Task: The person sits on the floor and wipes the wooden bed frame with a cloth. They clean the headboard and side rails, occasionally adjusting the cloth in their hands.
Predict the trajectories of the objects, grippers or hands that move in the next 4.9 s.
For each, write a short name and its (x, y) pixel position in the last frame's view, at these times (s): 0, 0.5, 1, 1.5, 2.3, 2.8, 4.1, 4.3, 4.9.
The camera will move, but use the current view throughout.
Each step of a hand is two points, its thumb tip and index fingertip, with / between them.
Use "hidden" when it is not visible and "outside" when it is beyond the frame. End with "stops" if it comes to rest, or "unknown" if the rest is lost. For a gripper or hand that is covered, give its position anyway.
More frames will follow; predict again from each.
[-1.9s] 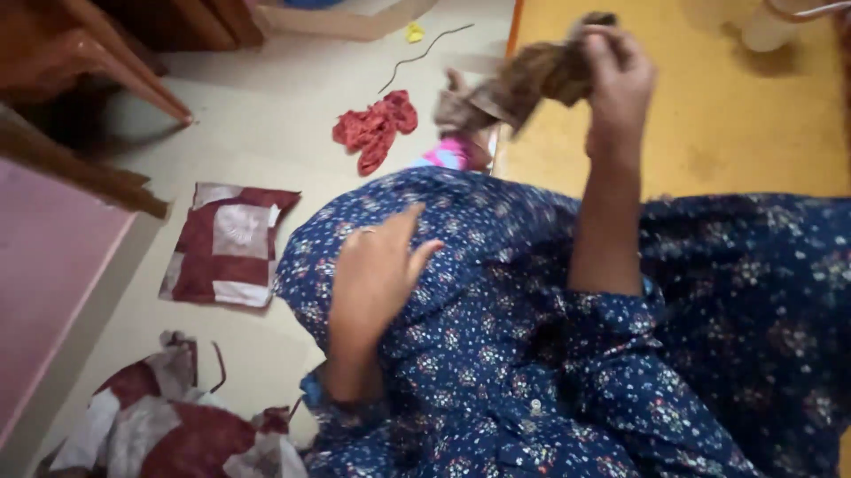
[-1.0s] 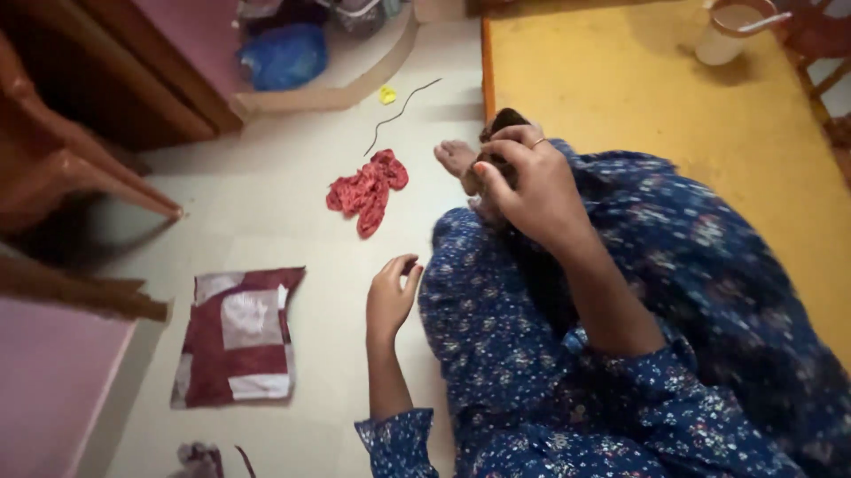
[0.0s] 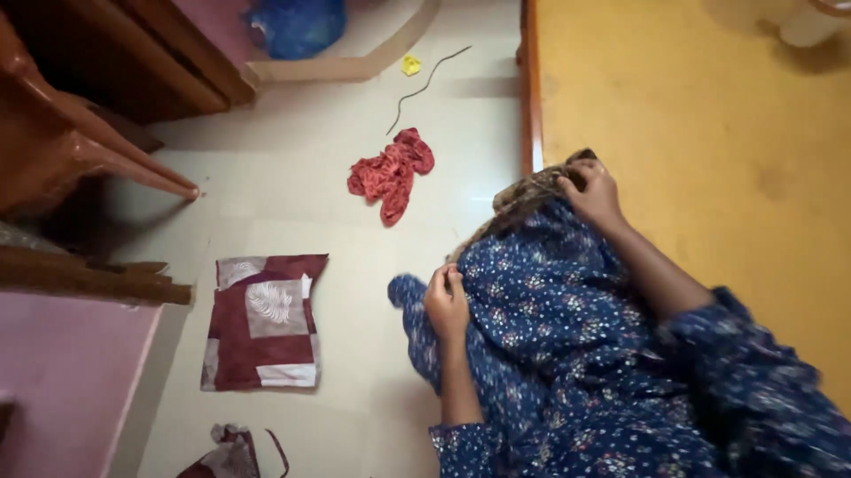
brown patterned cloth: (525, 197) (543, 193) (529, 223) (577, 188) outside outside outside outside outside
left hand: (450, 271)/(452, 265) (458, 180)/(460, 178) (503, 149)/(504, 147) (537, 149)/(546, 142) outside outside outside outside outside
right hand: (558, 176)/(573, 161) (547, 209)/(569, 182) (517, 243)/(539, 209) (534, 185)/(547, 158) outside outside outside outside outside

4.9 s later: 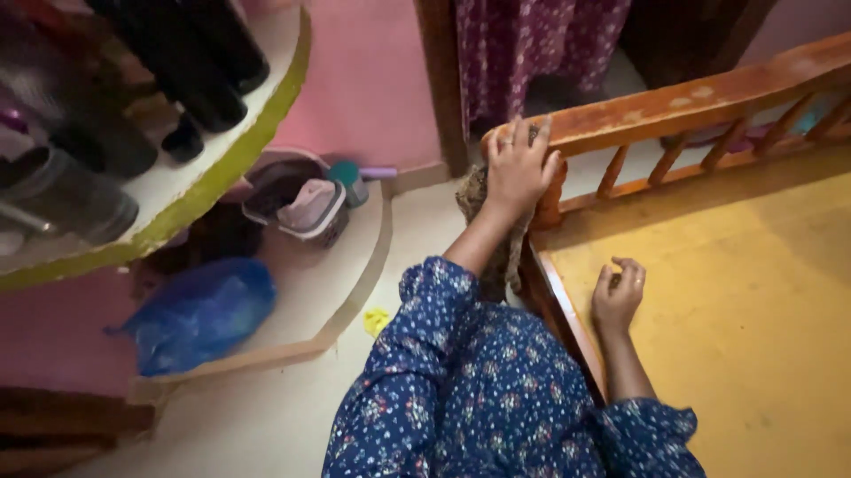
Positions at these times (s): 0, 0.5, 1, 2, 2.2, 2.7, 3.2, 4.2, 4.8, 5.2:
brown patterned cloth: (481, 193) (542, 169) (513, 180) (500, 196) (498, 194) (530, 213) (529, 197) (519, 239) (496, 212) (505, 229)
left hand: (554, 150)/(548, 114) (631, 136)/(630, 101) (578, 143)/(583, 107) (478, 113)/(480, 103) (460, 124)/(469, 117) (502, 167)/(520, 158) (471, 164)/(499, 150) (587, 196)/(537, 166) (573, 179)/(543, 165) (558, 186)/(525, 168)
right hand: (607, 269)/(614, 262) (602, 270)/(606, 265) (601, 267)/(601, 267) (595, 261)/(594, 262) (595, 258)/(594, 258) (592, 256)/(593, 257) (597, 259)/(597, 260) stops

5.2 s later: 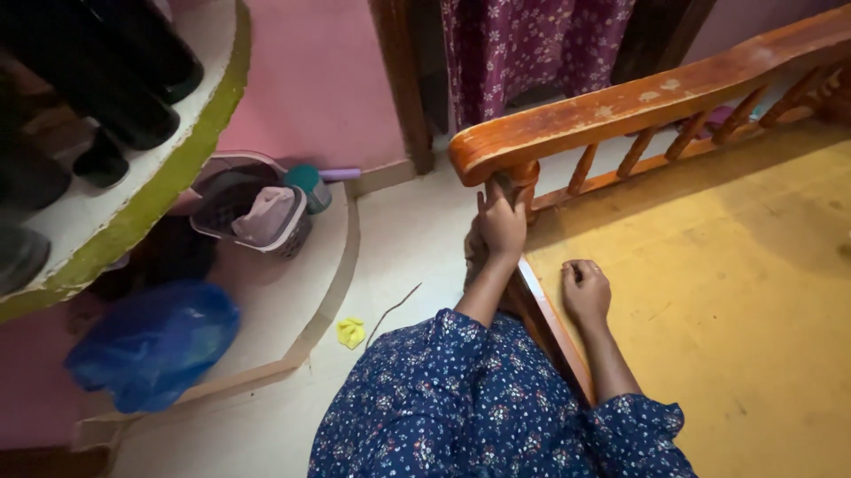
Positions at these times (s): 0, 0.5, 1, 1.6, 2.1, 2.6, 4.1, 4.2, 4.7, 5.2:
brown patterned cloth: (476, 239) (512, 212) (501, 185) (513, 201) (486, 234) (490, 236) (500, 234) (494, 240) (499, 281) (484, 325)
left hand: (527, 191)/(492, 173) (513, 231)/(507, 203) (518, 184)/(496, 177) (529, 191)/(515, 186) (544, 190)/(545, 190) (488, 197)/(479, 188) (490, 186)/(484, 187) (487, 199)/(483, 203) (493, 281)/(488, 265) (480, 334)/(481, 308)
right hand: (567, 266)/(568, 267) (569, 261)/(570, 263) (568, 260)/(569, 262) (567, 256)/(569, 259) (569, 258)/(570, 260) (566, 257)/(566, 259) (573, 260)/(572, 262) (570, 262)/(571, 264) (569, 270)/(570, 270) (485, 330)/(491, 319)

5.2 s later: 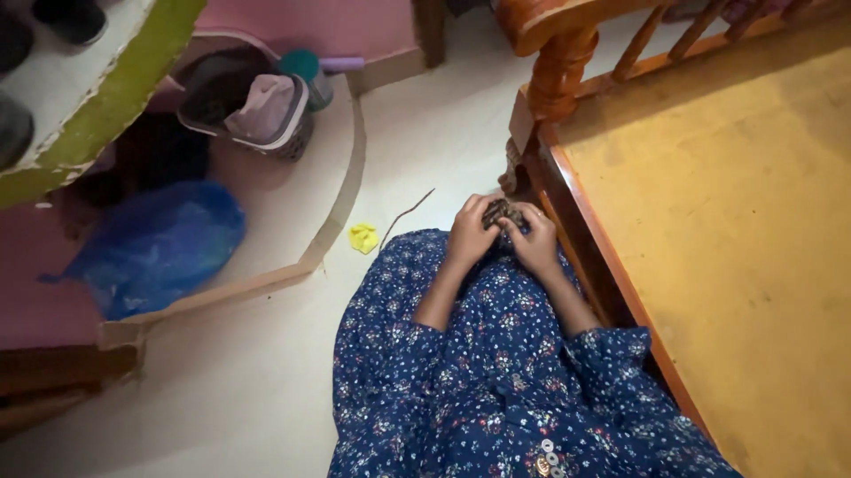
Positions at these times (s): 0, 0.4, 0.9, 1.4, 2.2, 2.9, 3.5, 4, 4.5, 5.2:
brown patterned cloth: (501, 214) (509, 227) (465, 199) (453, 193) (496, 211) (483, 158) (484, 184) (524, 189) (549, 225) (503, 224)
left hand: (497, 223)/(500, 196) (500, 234)/(507, 208) (449, 201)/(440, 188) (431, 188)/(421, 178) (501, 214)/(501, 192) (526, 131)/(522, 106) (515, 166)/(511, 129) (506, 188)/(507, 169) (517, 215)/(534, 189) (507, 166)/(506, 158)
right hand: (502, 220)/(509, 208) (536, 229)/(528, 218) (571, 199)/(621, 164) (544, 181)/(587, 136) (561, 182)/(571, 148) (557, 185)/(561, 151) (547, 192)/(561, 161) (560, 190)/(571, 163) (592, 215)/(586, 196) (595, 221)/(600, 212)

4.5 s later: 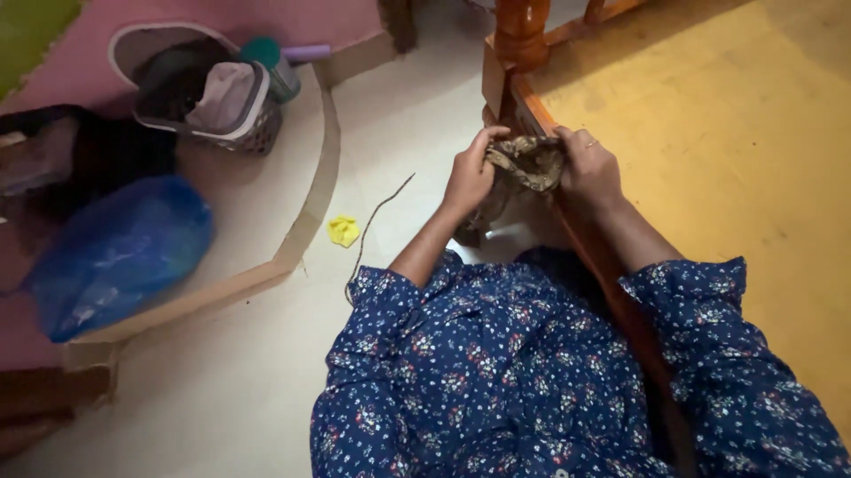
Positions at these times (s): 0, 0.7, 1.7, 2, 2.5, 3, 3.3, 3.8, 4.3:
brown patterned cloth: (519, 166) (471, 175) (491, 183) (446, 139) (486, 192) (464, 148) (455, 174) (469, 182) (484, 200)
left hand: (483, 160)/(499, 126) (470, 107)/(467, 99) (507, 156)/(512, 163) (489, 133)/(487, 112) (530, 219)/(523, 204) (497, 152)/(492, 139) (480, 162)/(478, 146) (516, 226)/(526, 207) (490, 172)/(501, 164)
right hand: (564, 150)/(556, 127) (570, 159)/(574, 149) (609, 142)/(600, 169) (598, 126)/(589, 159) (595, 131)/(587, 160) (592, 132)/(583, 162) (591, 144)/(583, 168) (589, 140)/(584, 164) (598, 139)/(591, 164)

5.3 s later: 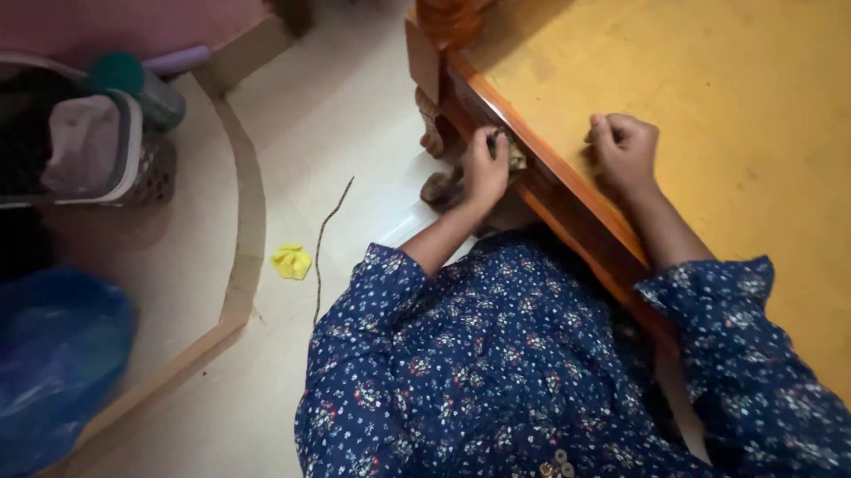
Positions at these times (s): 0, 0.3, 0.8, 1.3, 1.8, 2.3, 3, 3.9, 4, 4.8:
brown patterned cloth: (465, 179) (508, 213) (469, 152) (494, 103) (456, 98) (496, 96) (417, 96) (430, 161) (434, 153) (423, 161)
left hand: (502, 134)/(495, 130) (547, 183)/(545, 188) (552, 152)/(550, 125) (523, 132)/(534, 89) (497, 99)/(498, 63) (518, 103)/(526, 65) (456, 32)/outside (447, 53)/(458, 24) (440, 59)/(455, 27) (390, 130)/(393, 109)
right hand: (593, 118)/(588, 141) (592, 117)/(588, 139) (569, 145)/(577, 158) (589, 133)/(588, 152) (585, 136)/(587, 153) (598, 135)/(596, 148) (589, 140)/(591, 157) (573, 145)/(579, 157) (575, 145)/(581, 157) (576, 157)/(584, 164)

